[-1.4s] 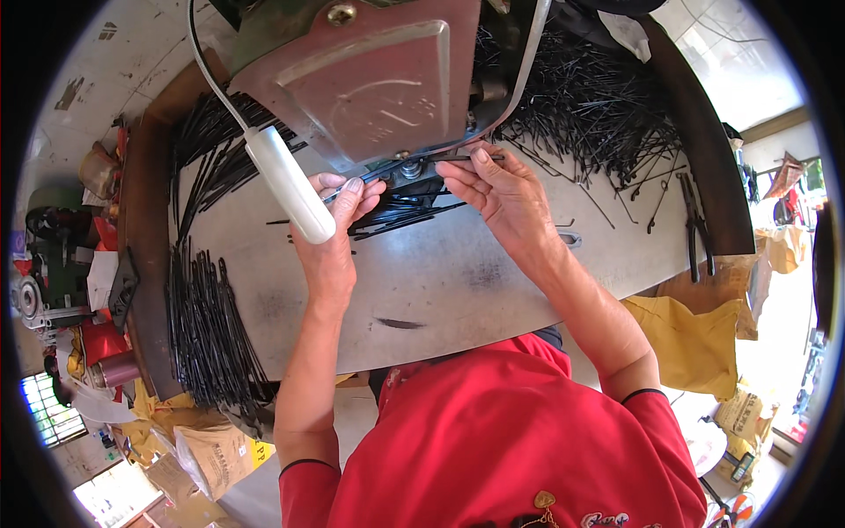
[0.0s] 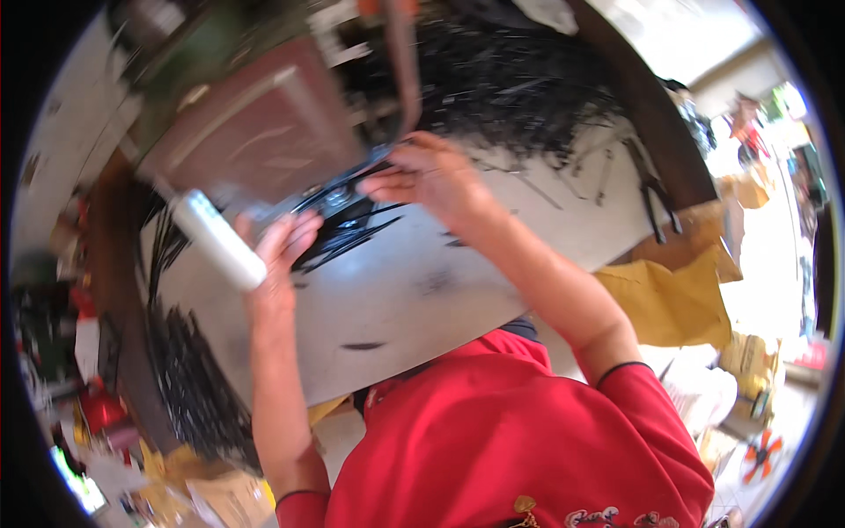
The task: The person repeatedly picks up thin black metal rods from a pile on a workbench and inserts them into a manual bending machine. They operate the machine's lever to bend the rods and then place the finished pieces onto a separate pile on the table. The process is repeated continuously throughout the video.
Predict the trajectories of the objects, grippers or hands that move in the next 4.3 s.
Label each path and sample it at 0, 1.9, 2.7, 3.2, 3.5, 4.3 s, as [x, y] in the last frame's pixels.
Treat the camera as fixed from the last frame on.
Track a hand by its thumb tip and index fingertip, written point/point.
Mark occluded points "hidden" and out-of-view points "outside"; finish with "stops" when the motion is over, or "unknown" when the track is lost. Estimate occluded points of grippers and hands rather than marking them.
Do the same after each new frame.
folding black metal rib assembly: [337, 183] [341, 277] [341, 275] [339, 276] [375, 281] [377, 274]
long thin black rod with eyelet: hidden [409, 275] [409, 268] [420, 260] [421, 271] [427, 264]
left hand: [290, 212]/[264, 202] [334, 199]/[333, 191] [334, 197]/[332, 192] [337, 198]/[333, 198] [348, 217]/[341, 218] [352, 212]/[338, 217]
right hand: [395, 145]/[388, 150] [356, 193]/[359, 203] [351, 190]/[350, 200] [349, 194]/[356, 204] [370, 210]/[365, 217] [375, 211]/[365, 218]

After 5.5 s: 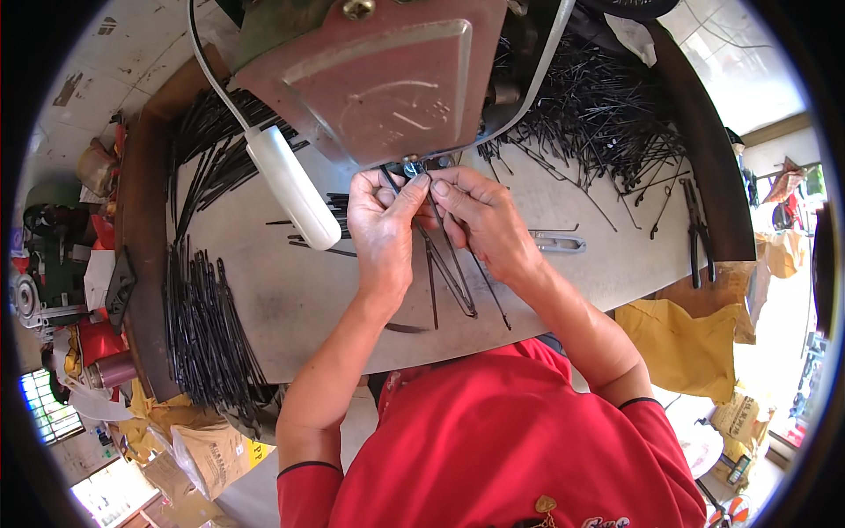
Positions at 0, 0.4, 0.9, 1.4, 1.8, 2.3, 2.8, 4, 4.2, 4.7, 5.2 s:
folding black metal rib assembly: [442, 248] [442, 254] [419, 291] hidden hidden hidden hidden hidden hidden hidden hidden
long thin black rod with eyelet: [473, 256] [480, 253] [473, 288] hidden hidden hidden hidden hidden hidden hidden hidden
thin hooked wire: [599, 210] [599, 210] [599, 210] [599, 210] [588, 206] [535, 230] [459, 265] [429, 184] [430, 185] [429, 187] hidden
short black metal strut: [322, 249] [322, 249] [322, 249] [322, 249] [322, 249] [326, 254] [340, 232] [396, 214] [396, 214] [399, 212] hidden
left hand: [422, 178]/[396, 182] [423, 175]/[396, 178] [400, 211]/[377, 213] [267, 332]/[251, 300] [612, 506]/[638, 474] [333, 259]/[336, 251] [350, 226]/[345, 208] [402, 180]/[402, 166] [403, 181]/[403, 167] [404, 179]/[405, 165] [406, 175]/[408, 168]
right hand: [441, 187]/[425, 189] [440, 181]/[425, 189] [426, 215]/[410, 220] [603, 210]/[609, 205] [608, 214]/[613, 210] [499, 245]/[491, 246] [487, 260]/[488, 258] [449, 205]/[442, 180] [448, 204]/[440, 180] [445, 202]/[441, 181] [450, 196]/[442, 185]

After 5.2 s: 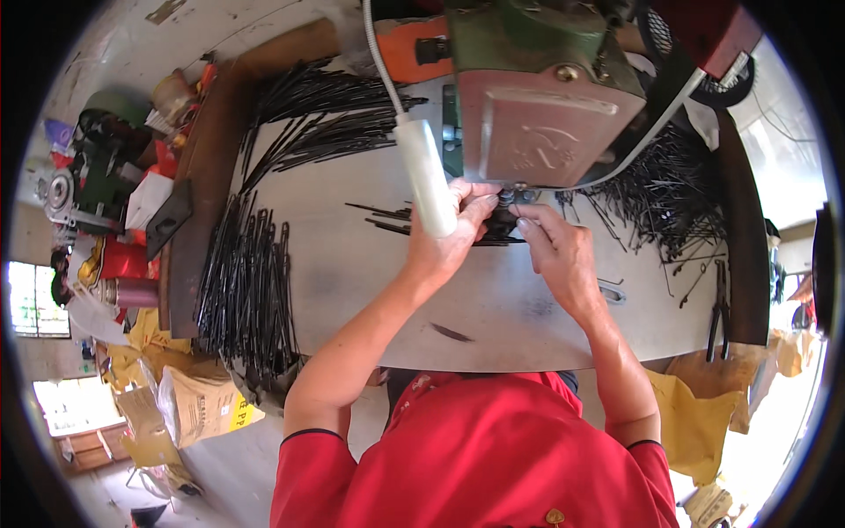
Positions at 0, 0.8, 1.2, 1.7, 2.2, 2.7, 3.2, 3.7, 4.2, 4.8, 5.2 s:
thin hooked wire: hidden hidden [514, 273] [513, 251] [512, 230] [510, 209] [509, 208] hidden hidden hidden hidden
short black metal strut: hidden hidden [525, 304] [519, 316] [518, 230] [521, 233] [519, 234] [520, 234] [495, 236] [530, 198] [532, 201]
long black channel rib: hidden hidden hidden [475, 290] [463, 257] [466, 257] [469, 260] [456, 270] [488, 278] [496, 197] [495, 192]
left hand: [495, 197]/[495, 192] [349, 152]/[353, 142] [412, 180]/[420, 163] [499, 270]/[496, 251] [486, 197]/[484, 182] [489, 204]/[489, 190] [492, 207]/[492, 191] [492, 201]/[485, 190] [493, 246]/[490, 236] [444, 208]/[436, 194] [455, 191]/[440, 181]
right hand: [526, 227]/[521, 215] [535, 316]/[531, 263] [516, 288]/[525, 239] [509, 296]/[508, 288] [517, 208]/[510, 220] [519, 211]/[510, 215] [519, 213]/[508, 219] [514, 212]/[511, 222] [503, 219]/[502, 221] [561, 194]/[544, 195] [562, 201]/[542, 194]

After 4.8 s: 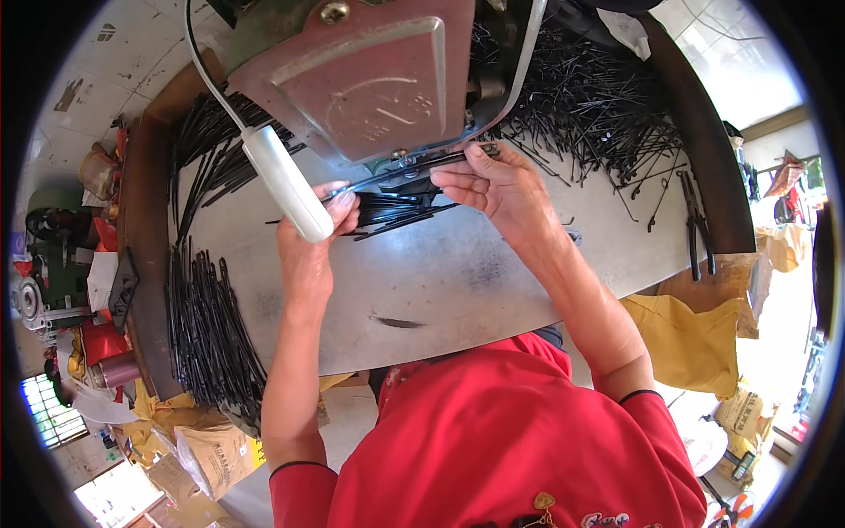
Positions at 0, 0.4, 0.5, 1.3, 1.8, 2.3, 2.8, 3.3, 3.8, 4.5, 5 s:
long black channel rib: [403, 170] [400, 166] [400, 162] [401, 164] [400, 162] [404, 161] [404, 161] [399, 161] [369, 196] [354, 255] [390, 256]
long thin black rod with eyelet: [664, 187] [664, 187] [664, 187] [664, 187] [664, 187] [664, 187] [664, 187] [664, 187] [664, 187] [654, 192] [470, 264]
left hand: [353, 199]/[344, 186] [356, 179]/[340, 174] [357, 180]/[341, 175] [355, 186]/[345, 183] [356, 181]/[346, 179] [362, 181]/[346, 179] [359, 181]/[348, 180] [359, 174]/[351, 170] [312, 181]/[323, 174] [330, 188]/[335, 180] [393, 176]/[393, 171]
right hand: [473, 146]/[457, 152] [476, 153]/[455, 152] [480, 151]/[458, 151] [472, 152]/[458, 156] [471, 154]/[455, 156] [481, 148]/[464, 154] [480, 148]/[462, 154] [479, 132]/[454, 147] [531, 173]/[517, 168] [663, 219]/[656, 206] [432, 195]/[435, 195]

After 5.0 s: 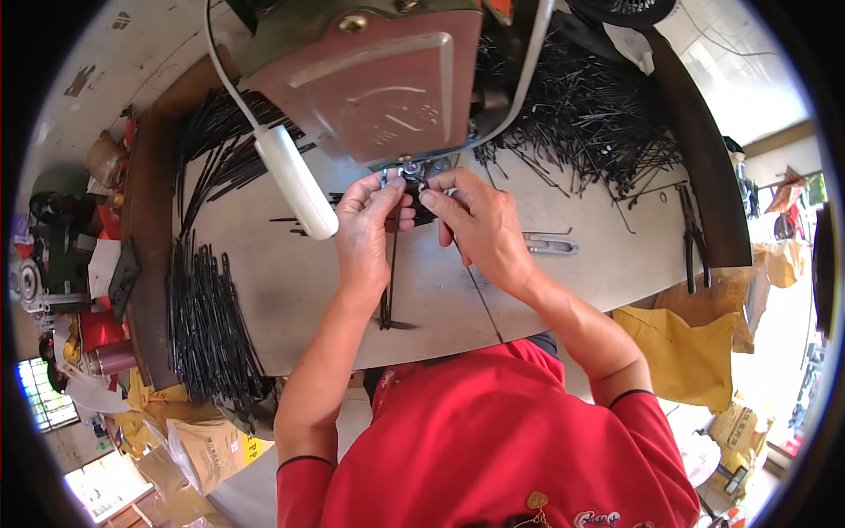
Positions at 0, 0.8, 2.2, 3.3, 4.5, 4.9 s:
long black channel rib: [391, 257] [393, 252] [399, 254] [435, 251] [436, 252] [299, 316]
long thin black rod with eyelet: [469, 268] [464, 265] [470, 261] [479, 250] [466, 258] hidden
left hand: [398, 180]/[398, 176] [404, 172]/[403, 171] [407, 171]/[405, 171] [419, 181]/[402, 186] [416, 176]/[397, 184] [297, 245]/[283, 244]
right hand: [434, 200]/[438, 200] [428, 175]/[421, 183] [425, 172]/[420, 180] [437, 187]/[426, 197] [433, 184]/[419, 194] [441, 220]/[440, 217]

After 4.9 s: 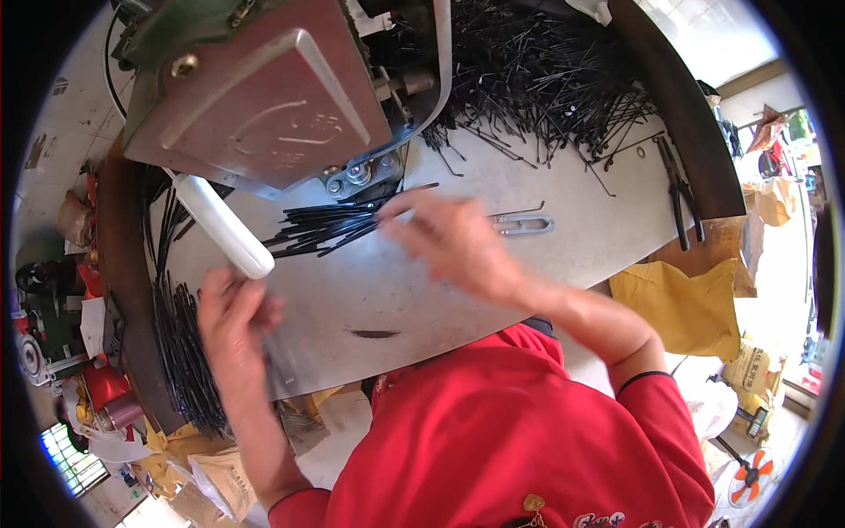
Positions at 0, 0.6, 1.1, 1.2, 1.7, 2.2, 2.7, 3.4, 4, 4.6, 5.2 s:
thin hooked wire: hidden [453, 189] [467, 223] [477, 215] [456, 217] [432, 222] [444, 216] [374, 189] stops
short black metal strut: hidden hidden hidden hidden [396, 251] [395, 259] [376, 253] [349, 224] [342, 223] [346, 228] [349, 219]
left hand: [256, 276]/[244, 276] [300, 280]/[293, 261] [352, 267]/[350, 262] [358, 265]/[355, 259] [406, 237]/[407, 228] [395, 249]/[400, 241] [396, 257]/[398, 246] [343, 188]/[347, 171] [344, 190]/[347, 174] [345, 197]/[350, 181] [347, 189]/[352, 174]
right hand: [395, 221]/[396, 217] [481, 203]/[468, 199] [481, 217]/[458, 206] [483, 215]/[460, 205] [462, 221]/[452, 207] [441, 237]/[445, 223] [459, 236]/[445, 219] [393, 205]/[381, 183] [393, 204]/[380, 177] [400, 214]/[381, 185] [395, 204]/[385, 178]

